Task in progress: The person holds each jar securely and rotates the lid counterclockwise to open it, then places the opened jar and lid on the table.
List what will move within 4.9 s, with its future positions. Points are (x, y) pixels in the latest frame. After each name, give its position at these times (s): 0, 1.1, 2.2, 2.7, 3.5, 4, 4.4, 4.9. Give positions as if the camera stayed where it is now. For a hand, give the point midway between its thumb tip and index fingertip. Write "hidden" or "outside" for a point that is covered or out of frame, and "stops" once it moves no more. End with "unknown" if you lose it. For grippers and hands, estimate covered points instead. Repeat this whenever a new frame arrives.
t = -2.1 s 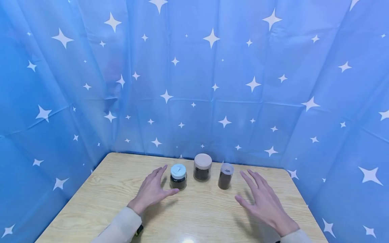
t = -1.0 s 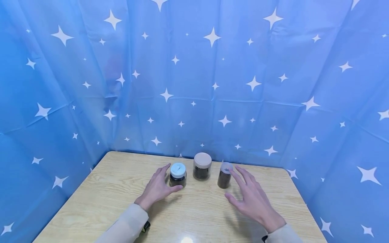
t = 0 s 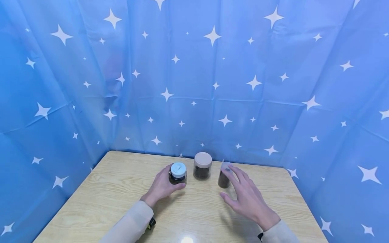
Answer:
glass jar with dark contents: (177, 179) (179, 180) (182, 183) (189, 187) (193, 191) (195, 192) (197, 191) (200, 190)
light blue jar lid: (178, 169) (179, 170) (182, 174) (191, 177) (197, 183) (200, 184) (202, 181) (205, 181)
left hand: (184, 174) (186, 177) (190, 181) (198, 185) (202, 191) (205, 191) (210, 189) (211, 190)
right hand: (227, 181) (216, 183) (210, 184) (208, 186) (199, 185) (199, 185) (202, 183) (203, 181)

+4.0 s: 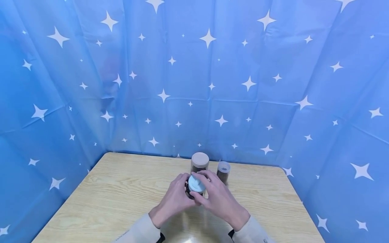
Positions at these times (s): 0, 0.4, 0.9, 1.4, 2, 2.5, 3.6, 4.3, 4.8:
glass jar with dark contents: (192, 192) (194, 190) (197, 189) (197, 188) (197, 191) (198, 194) (199, 198) (199, 193) (197, 192)
light blue jar lid: (197, 183) (199, 181) (202, 180) (203, 179) (202, 182) (205, 185) (204, 189) (203, 183) (203, 183)
left hand: (202, 190) (207, 188) (208, 189) (209, 188) (210, 192) (214, 196) (214, 194) (210, 190) (209, 191)
right hand: (196, 184) (199, 182) (200, 181) (200, 180) (198, 184) (199, 189) (203, 197) (201, 187) (201, 185)

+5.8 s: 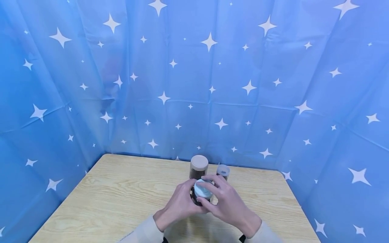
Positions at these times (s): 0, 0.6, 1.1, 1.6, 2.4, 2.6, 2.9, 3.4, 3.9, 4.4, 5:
light blue jar lid: (204, 188) (205, 196) (205, 196) (205, 194) (201, 188) (201, 188) (201, 188) (201, 189) stops
right hand: (202, 192) (207, 202) (208, 202) (205, 202) (200, 190) (200, 189) (200, 190) (200, 191) (201, 192) stops

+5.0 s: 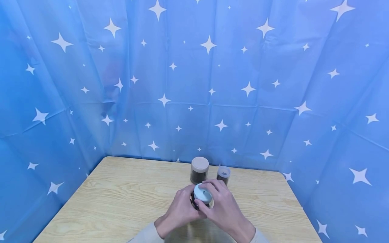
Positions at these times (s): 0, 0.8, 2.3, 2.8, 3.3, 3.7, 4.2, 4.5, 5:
glass jar with dark contents: (199, 201) (200, 203) (203, 208) stops
light blue jar lid: (204, 192) (204, 194) (207, 200) stops
left hand: (210, 201) (212, 202) (216, 207) (216, 208) (217, 204) (215, 204) stops
right hand: (202, 195) (204, 197) (210, 205) (210, 206) (204, 200) (203, 199) (203, 200) (203, 201) (205, 203)

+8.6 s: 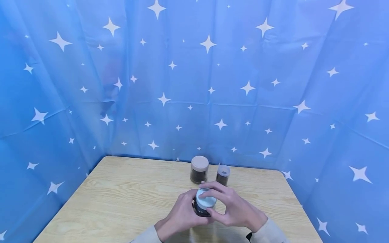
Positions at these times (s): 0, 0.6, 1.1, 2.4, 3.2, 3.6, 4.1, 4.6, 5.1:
glass jar with dark contents: (202, 208) (200, 206) (200, 206) (203, 209) (203, 209) (201, 207) (198, 203) (195, 200) (196, 200)
light blue jar lid: (206, 198) (204, 197) (204, 197) (209, 199) (210, 198) (210, 197) (213, 195) (216, 192) (223, 191)
left hand: (215, 207) (212, 205) (211, 206) (216, 209) (216, 208) (214, 207) (210, 204) stops
right hand: (208, 204) (201, 197) (202, 198) (210, 205) (212, 204) (211, 203) (215, 200) (216, 195) (222, 194)

